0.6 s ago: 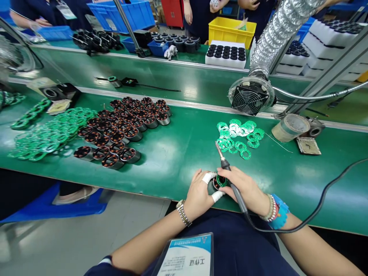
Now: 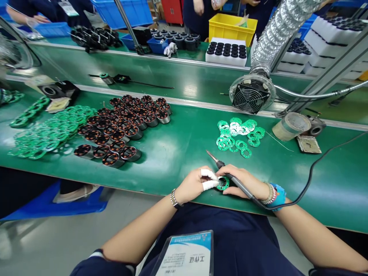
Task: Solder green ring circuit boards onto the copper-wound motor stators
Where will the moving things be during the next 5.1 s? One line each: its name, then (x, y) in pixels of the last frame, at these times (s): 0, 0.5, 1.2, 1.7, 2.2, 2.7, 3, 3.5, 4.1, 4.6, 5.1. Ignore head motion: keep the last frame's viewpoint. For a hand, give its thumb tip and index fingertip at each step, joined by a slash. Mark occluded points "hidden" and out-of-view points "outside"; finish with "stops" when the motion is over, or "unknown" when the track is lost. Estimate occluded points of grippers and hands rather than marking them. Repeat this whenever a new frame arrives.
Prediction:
soldering iron: (235, 179) (234, 183) (239, 190) (246, 195) (259, 200) (257, 193) (239, 186) (240, 195) (233, 191) (262, 202) (263, 207)
left hand: (219, 184)/(218, 184) (220, 184)/(216, 182) (218, 181)/(213, 179) (217, 182)/(213, 180) (216, 182)/(213, 180) (217, 181)/(213, 180) (211, 183)/(214, 181) (218, 187)/(215, 187) stops
right hand: (223, 196)/(217, 176) (222, 179)/(217, 174) (225, 187)/(222, 176) (233, 189)/(227, 183) (243, 195)/(235, 189) (240, 188)/(233, 179) (225, 187)/(220, 175) (225, 192)/(224, 178) (222, 185)/(216, 177) (247, 199)/(239, 188) (245, 202)/(235, 197)

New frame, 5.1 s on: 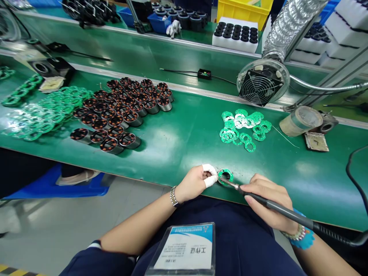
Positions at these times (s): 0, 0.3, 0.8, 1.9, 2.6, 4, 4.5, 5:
soldering iron: (268, 203) (262, 193) (244, 187) (240, 185) (268, 200) (297, 154) (258, 154) (249, 167)
copper-wound motor stator: (225, 179) (225, 179) (226, 176) (224, 178) (225, 176) (221, 125) (218, 69) (207, 69)
green ring circuit board: (225, 177) (226, 177) (226, 174) (224, 176) (226, 174) (222, 123) (220, 65) (207, 65)
green ring circuit board: (250, 146) (250, 146) (250, 146) (250, 146) (250, 146) (250, 146) (249, 146) (239, 158)
left hand: (218, 179)/(216, 179) (219, 178)/(216, 179) (216, 184)/(214, 186) (226, 181)/(222, 181) (219, 180)/(217, 180) (220, 137)/(221, 120) (215, 82)/(206, 63) (165, 112)/(164, 102)
right hand: (248, 196)/(239, 191) (244, 187)/(237, 179) (229, 183)/(228, 170) (228, 176)/(223, 172) (250, 195)/(243, 187) (284, 145)/(283, 139) (252, 153)/(251, 143) unknown

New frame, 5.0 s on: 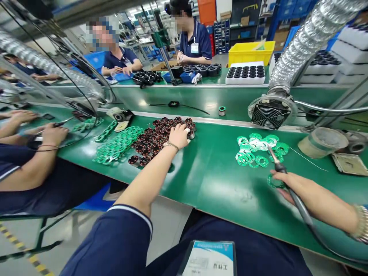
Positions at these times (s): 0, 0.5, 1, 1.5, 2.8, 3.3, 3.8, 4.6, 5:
soldering iron: (266, 190) (256, 205) (261, 205) (258, 210) (281, 212) (284, 209) (282, 211) (265, 200) (254, 198)
copper-wound motor stator: (189, 134) (220, 179) (227, 193) (230, 205) (227, 195) (227, 195) (234, 197) (238, 196) (239, 197)
green ring circuit board: (255, 180) (245, 194) (244, 194) (244, 193) (244, 193) (244, 193) (256, 198) (250, 192) (239, 196)
left hand: (188, 140)/(188, 132) (224, 194)/(221, 175) (233, 205)/(231, 188) (235, 213)/(236, 199) (229, 202)/(232, 189) (229, 202)/(233, 189) (239, 209)/(237, 189) (244, 208)/(238, 189) (237, 205)/(233, 190)

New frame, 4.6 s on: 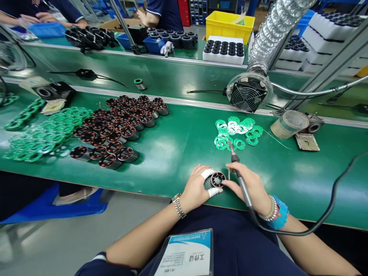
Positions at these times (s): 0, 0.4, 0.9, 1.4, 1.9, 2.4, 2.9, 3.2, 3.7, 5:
soldering iron: (242, 182) (232, 180) (234, 180) (232, 185) (237, 188) (254, 196) (256, 197) (258, 194) (238, 186) (257, 196)
green ring circuit board: (229, 176) (219, 180) (220, 180) (218, 180) (219, 180) stops
left hand: (223, 191)/(217, 173) (217, 189)/(212, 176) (216, 180)/(215, 182) (215, 177)/(212, 178) (215, 179)/(211, 179) (214, 179)/(211, 179) (214, 179)/(211, 180) (214, 178)/(211, 179) (209, 188)/(215, 187) (214, 186)/(211, 187)
right hand: (225, 182)/(226, 167) (217, 191)/(214, 173) (218, 191)/(216, 172) (219, 181)/(215, 174) (222, 185)/(218, 174) (238, 191)/(231, 181) (241, 193)/(232, 187) (243, 192)/(235, 184) (223, 187)/(219, 174) (241, 195)/(234, 184)

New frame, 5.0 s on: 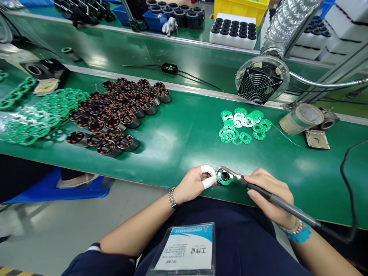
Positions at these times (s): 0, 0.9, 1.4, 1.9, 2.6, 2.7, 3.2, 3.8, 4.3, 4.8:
soldering iron: (267, 195) (250, 183) (241, 185) (238, 188) (265, 201) (265, 201) (266, 204) (277, 204) (266, 207) (308, 170)
right hand: (248, 191)/(242, 181) (236, 185)/(230, 174) (227, 183)/(228, 170) (226, 181)/(220, 178) (250, 197)/(241, 191) (248, 197)/(239, 192) (249, 199)/(239, 194) (257, 198)/(248, 193) (249, 201)/(238, 197) (290, 160)/(288, 152)

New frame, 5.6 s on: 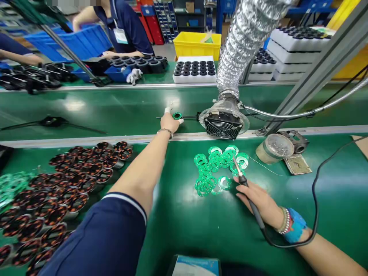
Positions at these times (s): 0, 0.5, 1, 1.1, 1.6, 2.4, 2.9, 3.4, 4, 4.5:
soldering iron: (250, 198) (237, 200) (234, 240) (225, 260) (224, 263) (219, 274) outside (248, 275) (253, 275) outside
copper-wound motor stator: (177, 119) (160, 128) stops
green ring circuit board: (177, 116) (157, 126) stops
copper-wound motor stator: (111, 172) (111, 172) (119, 177) (146, 194) (185, 235) (187, 257) (183, 250) stops
green ring circuit board: (236, 184) (228, 196) (220, 231) (210, 250) (204, 264) (204, 257) (206, 252) stops
left hand: (184, 122)/(172, 110) (105, 162)/(96, 148) (127, 186)/(124, 182) (147, 206)/(143, 203) (183, 261)/(178, 228) outside/(189, 261) (186, 270)/(187, 253) stops
right hand: (240, 195)/(235, 189) (228, 200)/(224, 189) (222, 236)/(214, 228) (216, 252)/(207, 245) (208, 256)/(201, 248) (209, 265)/(198, 262) (234, 272)/(226, 265) (231, 272)/(223, 264) (234, 271)/(225, 266) (237, 263)/(229, 260)

